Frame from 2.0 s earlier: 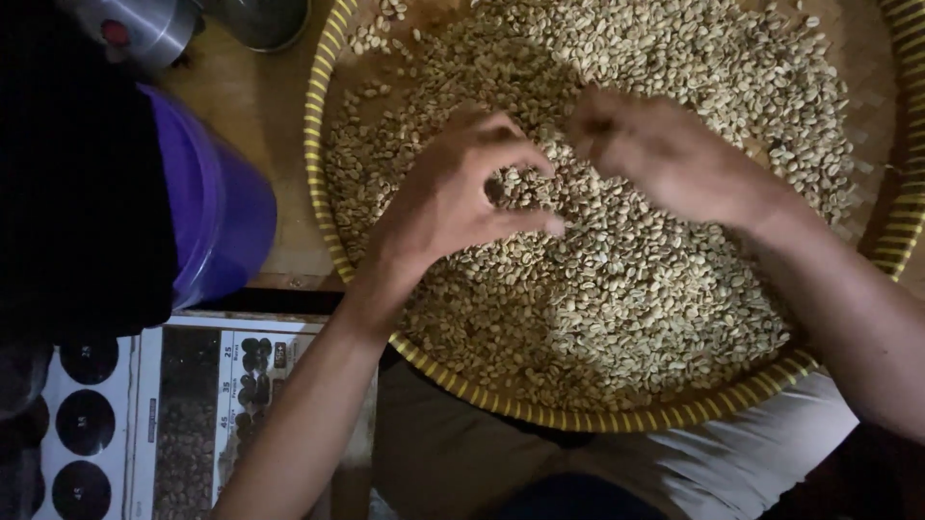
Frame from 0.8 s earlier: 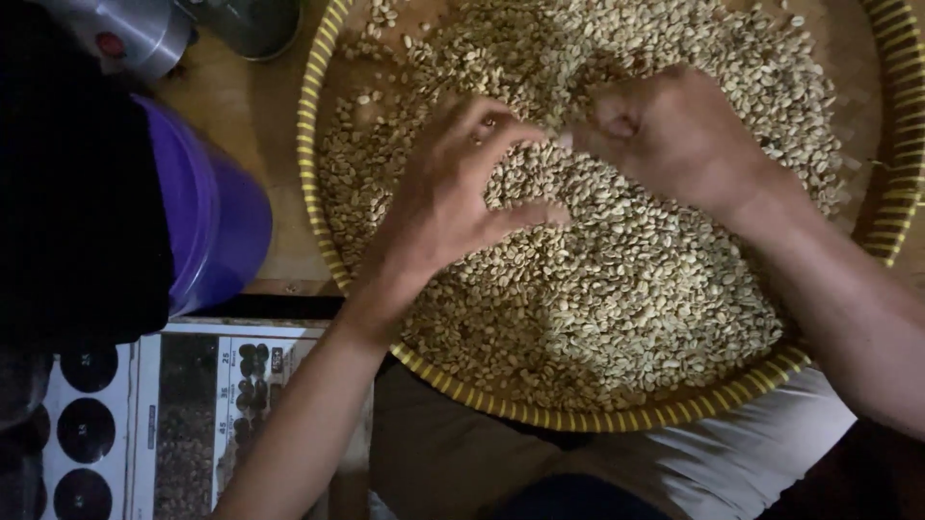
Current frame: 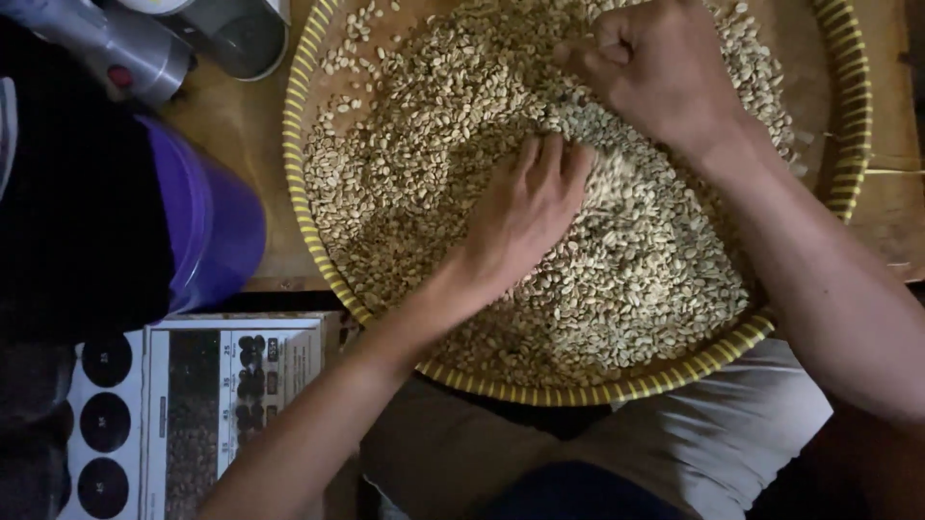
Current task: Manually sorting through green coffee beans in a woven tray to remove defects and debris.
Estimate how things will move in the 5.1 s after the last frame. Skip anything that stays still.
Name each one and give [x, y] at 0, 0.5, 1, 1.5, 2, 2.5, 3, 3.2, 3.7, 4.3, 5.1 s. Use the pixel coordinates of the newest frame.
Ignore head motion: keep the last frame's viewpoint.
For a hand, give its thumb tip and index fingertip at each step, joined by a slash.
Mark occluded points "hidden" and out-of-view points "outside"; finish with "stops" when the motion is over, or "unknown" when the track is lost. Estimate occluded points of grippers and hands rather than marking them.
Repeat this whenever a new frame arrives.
left hand: [557, 158]/[572, 143] [491, 106]/[508, 62] [485, 145]/[487, 87] [502, 179]/[490, 165] [479, 158]/[480, 142] [483, 159]/[479, 143] [487, 160]/[481, 142] [529, 198]/[502, 152] [502, 160]/[503, 143] [482, 138]/[493, 117] [478, 142]/[470, 119]
right hand: [571, 46]/[620, 94] [568, 63]/[620, 113] [546, 94]/[580, 120] [532, 146]/[548, 168] [532, 216]/[519, 206] [537, 199]/[519, 188] [529, 188]/[521, 178] [553, 194]/[547, 172] [546, 123]/[583, 150] [559, 203]/[562, 172] [533, 213]/[516, 203]

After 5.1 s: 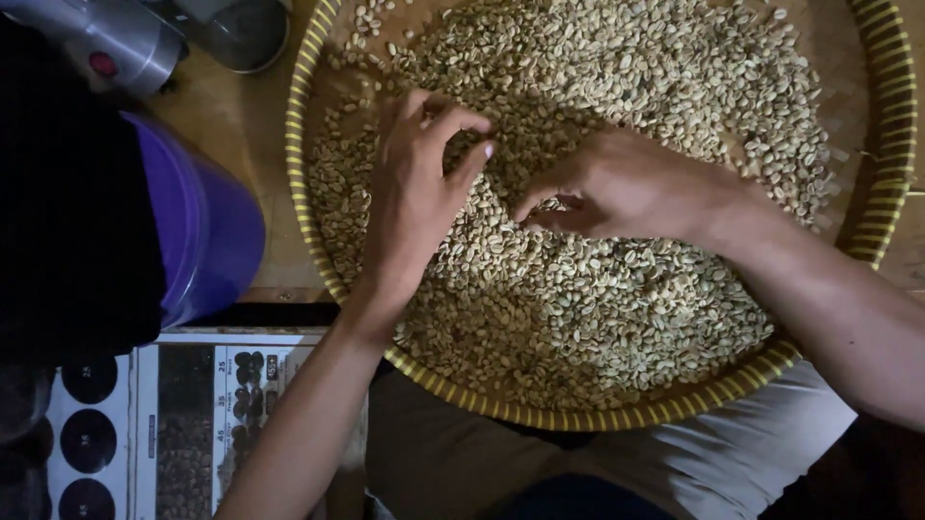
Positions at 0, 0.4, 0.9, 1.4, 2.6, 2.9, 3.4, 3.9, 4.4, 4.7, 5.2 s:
left hand: [487, 149]/[478, 125] [490, 147]/[481, 127] [484, 148]/[478, 126] [524, 193]/[500, 167] [514, 193]/[511, 162] [519, 195]/[516, 178] [566, 253]/[569, 244] [572, 258]/[580, 255] [561, 216]/[559, 205] [536, 185]/[533, 174] [515, 169]/[514, 147]
right hand: [546, 227]/[527, 217] [539, 228]/[528, 218] [555, 223]/[536, 227] [570, 186]/[585, 212] [568, 215]/[548, 215] [584, 223]/[557, 214] [586, 163]/[573, 159] [584, 165]/[566, 165] [588, 164]/[572, 162] [598, 187]/[569, 179] [587, 235]/[566, 225]

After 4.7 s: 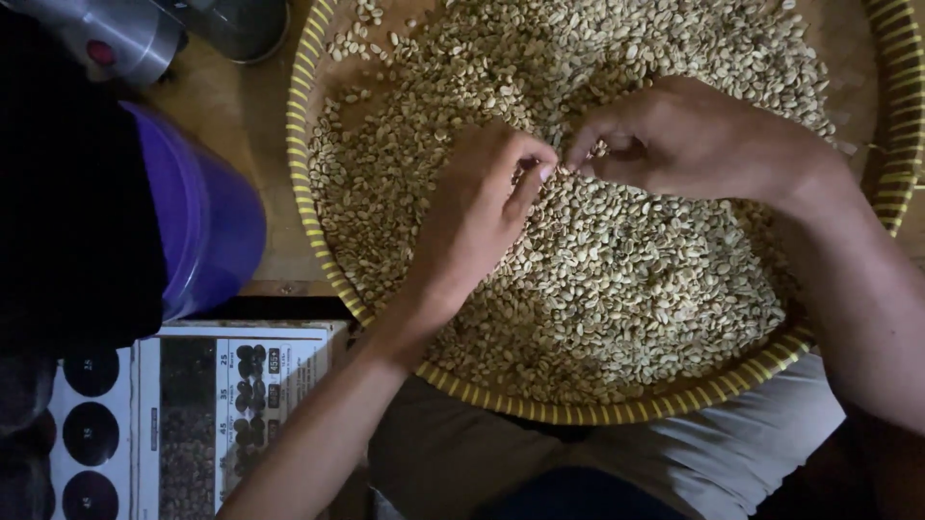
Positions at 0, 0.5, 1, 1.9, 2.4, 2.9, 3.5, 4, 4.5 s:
left hand: [546, 173]/[545, 161] [526, 156]/[527, 133] [572, 225]/[564, 218] [573, 230]/[576, 225] [538, 160]/[538, 150] [539, 156]/[533, 143] [545, 165]/[545, 153] [559, 229]/[550, 199] [548, 217]/[547, 196]
right hand: [610, 176]/[580, 167] [597, 225]/[576, 215] [614, 117]/[598, 132] [601, 106]/[566, 121] [603, 114]/[569, 133] [582, 135]/[578, 169] [586, 164]/[575, 172] [609, 99]/[630, 141] [596, 107]/[611, 155]

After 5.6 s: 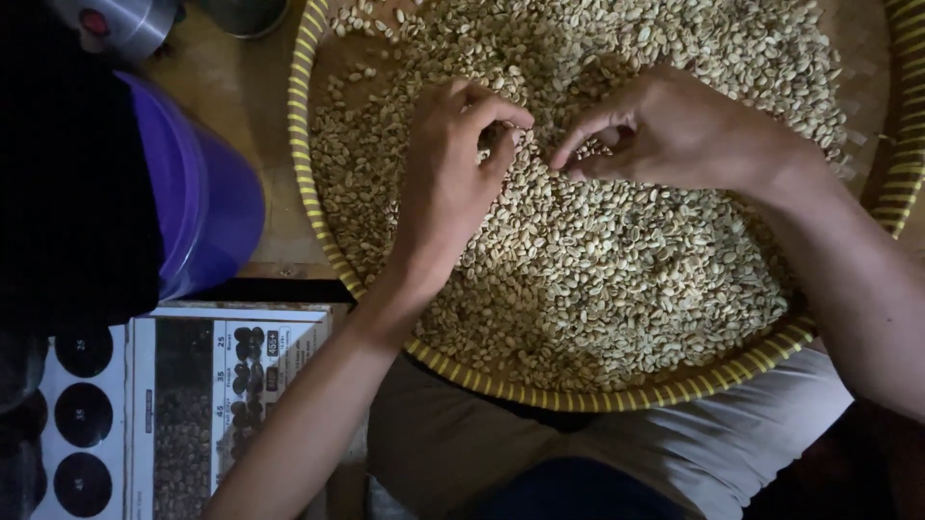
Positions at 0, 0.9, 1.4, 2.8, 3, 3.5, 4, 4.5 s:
left hand: [509, 136]/[519, 122] [527, 147]/[525, 134] [536, 158]/[527, 137] [512, 146]/[519, 129] [510, 147]/[520, 129] [541, 166]/[530, 139] [522, 141]/[515, 125] [519, 143]/[522, 130]
right hand: [585, 183]/[559, 167] [598, 130]/[595, 147] [593, 93]/[616, 131] [564, 171]/[546, 160] [565, 182]/[545, 169] [575, 187]/[576, 169] [574, 125]/[602, 130] [589, 209]/[614, 186]

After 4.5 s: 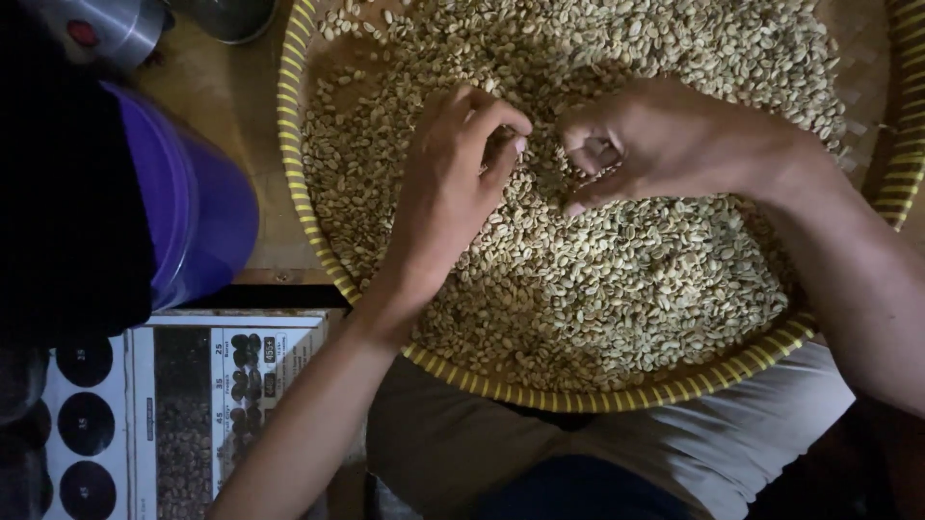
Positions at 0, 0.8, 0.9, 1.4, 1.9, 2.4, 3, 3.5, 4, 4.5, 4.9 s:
small green coffee bean: hidden hidden hidden hidden hidden hidden hidden hidden hidden [557, 185] [545, 151]
left hand: [512, 139]/[515, 127] [521, 159]/[525, 147] [520, 161]/[523, 150] [525, 165]/[527, 150] [522, 162]/[523, 145] [504, 134]/[516, 116] [515, 129]/[517, 110] [537, 197]/[536, 187] [545, 197]/[539, 183] [546, 180]/[541, 174] [542, 156]/[529, 148]
right hand: [584, 206]/[609, 182] [597, 204]/[562, 185] [593, 208]/[562, 189] [602, 215]/[564, 189] [595, 227]/[569, 214] [588, 218]/[570, 206] [602, 98]/[606, 141] [592, 104]/[580, 104] [590, 122]/[573, 122] [589, 128]/[575, 127] [573, 163]/[577, 170]

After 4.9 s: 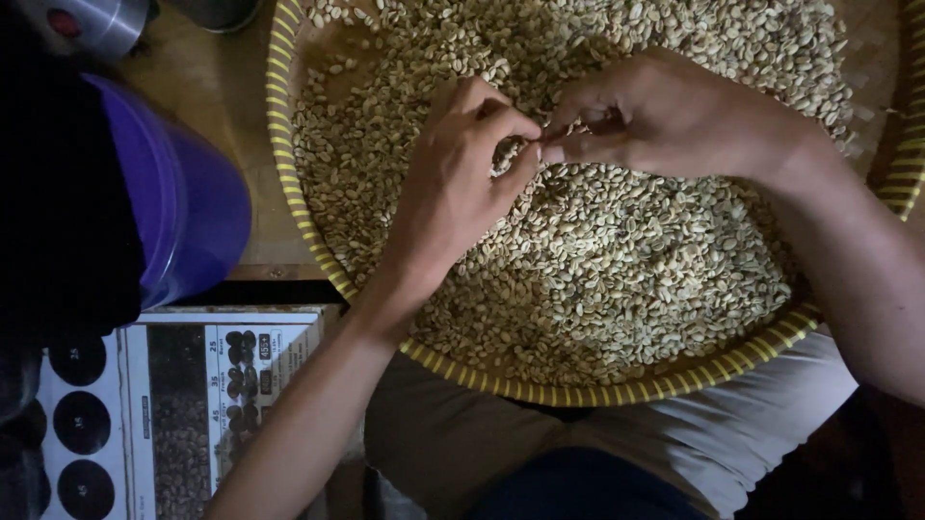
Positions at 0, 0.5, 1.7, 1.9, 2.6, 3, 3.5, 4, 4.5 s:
left hand: [539, 147]/[525, 139] [571, 198]/[555, 173] [529, 154]/[526, 143] [529, 155]/[528, 142] [544, 169]/[541, 155] [535, 149]/[533, 139] [546, 172]/[559, 159] [547, 173]/[549, 160] [528, 165]/[547, 150]
right hand: [571, 154]/[575, 161] [609, 88]/[607, 125] [607, 174]/[577, 163] [609, 194]/[586, 181] [601, 127]/[584, 139] [598, 84]/[623, 127] [594, 87]/[641, 135] [601, 93]/[561, 104] [600, 95]/[559, 103]

